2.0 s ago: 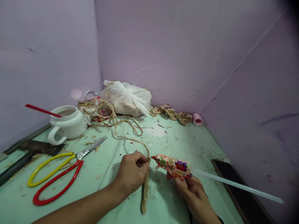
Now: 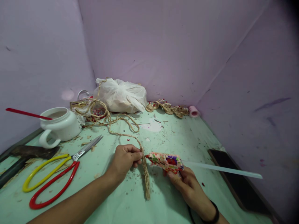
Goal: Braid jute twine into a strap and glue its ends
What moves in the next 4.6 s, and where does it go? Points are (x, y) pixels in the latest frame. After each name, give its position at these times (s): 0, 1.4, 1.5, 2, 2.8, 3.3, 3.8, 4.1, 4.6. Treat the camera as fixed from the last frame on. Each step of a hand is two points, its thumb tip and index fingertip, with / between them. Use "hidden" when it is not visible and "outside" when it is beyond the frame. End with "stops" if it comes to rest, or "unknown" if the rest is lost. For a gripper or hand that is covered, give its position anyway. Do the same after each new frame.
colorful patterned hot glue gun: (166, 162) (164, 166) (164, 166) (178, 134) (179, 138) stops
braided jute twine strap: (146, 174) (142, 165) (141, 164) (146, 186) (142, 184) (144, 187) stops
left hand: (145, 154)/(141, 156) (139, 147)/(137, 148) (139, 146)/(136, 147) (146, 162)/(143, 164) (143, 167)/(141, 169) (143, 165)/(141, 168) (142, 162)/(140, 164) (142, 161)/(138, 161) (142, 162)/(139, 162)
right hand: (167, 170)/(165, 178) (164, 174)/(159, 173) (165, 174)/(161, 177) (178, 135)/(180, 144) (138, 138)/(139, 144) (145, 145)/(146, 151) (146, 150)/(144, 156) (145, 152)/(142, 158) (143, 158)/(143, 163)

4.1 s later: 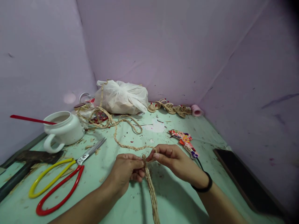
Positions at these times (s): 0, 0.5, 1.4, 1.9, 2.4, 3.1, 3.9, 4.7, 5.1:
braided jute twine strap: (152, 190) (152, 192) (144, 187) (133, 186) (150, 184) (160, 184) (161, 183) (157, 183) (157, 183)
left hand: (147, 163)/(144, 164) (148, 164)/(144, 165) (147, 166)/(146, 166) (145, 166)/(146, 165) outside (156, 190)/(155, 197) (154, 187)/(154, 194) (148, 185)/(151, 192) (147, 185)/(150, 192)
right hand: (151, 155)/(148, 161) (149, 161)/(149, 166) (150, 161)/(144, 160) (150, 173)/(148, 169) (172, 186)/(170, 184) (169, 190)/(164, 182) (170, 183)/(168, 168) (168, 187)/(162, 173) (162, 186)/(160, 174)

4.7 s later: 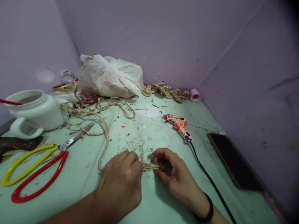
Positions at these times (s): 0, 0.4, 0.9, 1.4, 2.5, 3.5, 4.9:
braided jute twine strap: (147, 167) (147, 167) (146, 167) (147, 166) (142, 166) (156, 158) (152, 150)
left hand: (137, 169)/(141, 175) (136, 170)/(139, 175) (138, 170)/(140, 172) (141, 169)/(142, 170) (136, 164)/(143, 159) (144, 174)/(147, 181) (147, 190)/(170, 200)
right hand: (158, 170)/(153, 157) (152, 169)/(150, 158) (153, 168)/(152, 165) (166, 169)/(162, 153) (157, 172)/(151, 162) (165, 164)/(163, 154) (154, 152)/(159, 143)

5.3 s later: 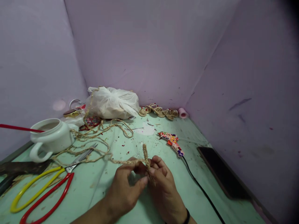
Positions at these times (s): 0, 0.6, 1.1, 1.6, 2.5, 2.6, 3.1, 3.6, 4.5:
braided jute twine strap: (148, 164) (142, 165) (151, 169) (150, 171) (154, 172) (154, 172) (155, 172) (152, 171) (151, 171)
left hand: (144, 176)/(146, 172) (142, 176)/(141, 173) (146, 179)/(147, 188) (145, 170)/(146, 174) (146, 174)/(149, 178) (146, 174)/(149, 178) (147, 172)/(149, 178) (147, 171)/(149, 175) (147, 173)/(149, 177)
right hand: (151, 168)/(153, 160) (146, 169)/(150, 161) (167, 175)/(164, 161) (164, 171)/(162, 169) (174, 170)/(171, 159) (181, 164)/(177, 160) (172, 168)/(167, 163) (160, 173)/(156, 171) (156, 172)/(153, 170)

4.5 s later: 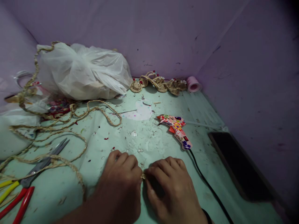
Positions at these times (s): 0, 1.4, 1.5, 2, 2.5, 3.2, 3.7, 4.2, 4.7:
braided jute twine strap: (143, 176) (143, 178) (144, 177) (147, 183) (150, 193) (160, 188) (148, 219) (119, 177) (109, 164)
left hand: (138, 179)/(140, 184) (138, 179)/(138, 189) (138, 179)/(139, 187) (136, 182)/(139, 184) (141, 195)/(143, 194) (155, 205)/(155, 183) outside/(153, 195) (120, 179)/(131, 172) (109, 171)/(119, 160)
right hand: (150, 180)/(145, 177) (149, 181)/(146, 183) (148, 182)/(146, 182) (158, 184)/(156, 171) (156, 190)/(152, 184) (159, 205)/(155, 189) outside/(140, 220) (190, 148)/(186, 140) (172, 141)/(179, 146)

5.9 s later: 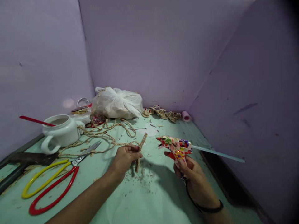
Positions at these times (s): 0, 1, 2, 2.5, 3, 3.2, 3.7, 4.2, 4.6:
colorful patterned hot glue gun: (177, 147) (168, 156) (169, 155) (174, 153) (180, 150) (182, 148) (182, 150) (166, 165) (166, 165)
braided jute twine strap: (140, 152) (146, 149) (145, 148) stops
left hand: (144, 153)/(139, 150) (148, 155)/(146, 152) (148, 155)/(144, 149) stops
right hand: (177, 160)/(177, 168) (168, 167)/(162, 157) (164, 167)/(160, 156) (168, 166)/(165, 162) (183, 167)/(171, 154) (181, 163)/(170, 155) (175, 163)/(169, 159) (179, 164)/(169, 156) (179, 165)/(169, 156)

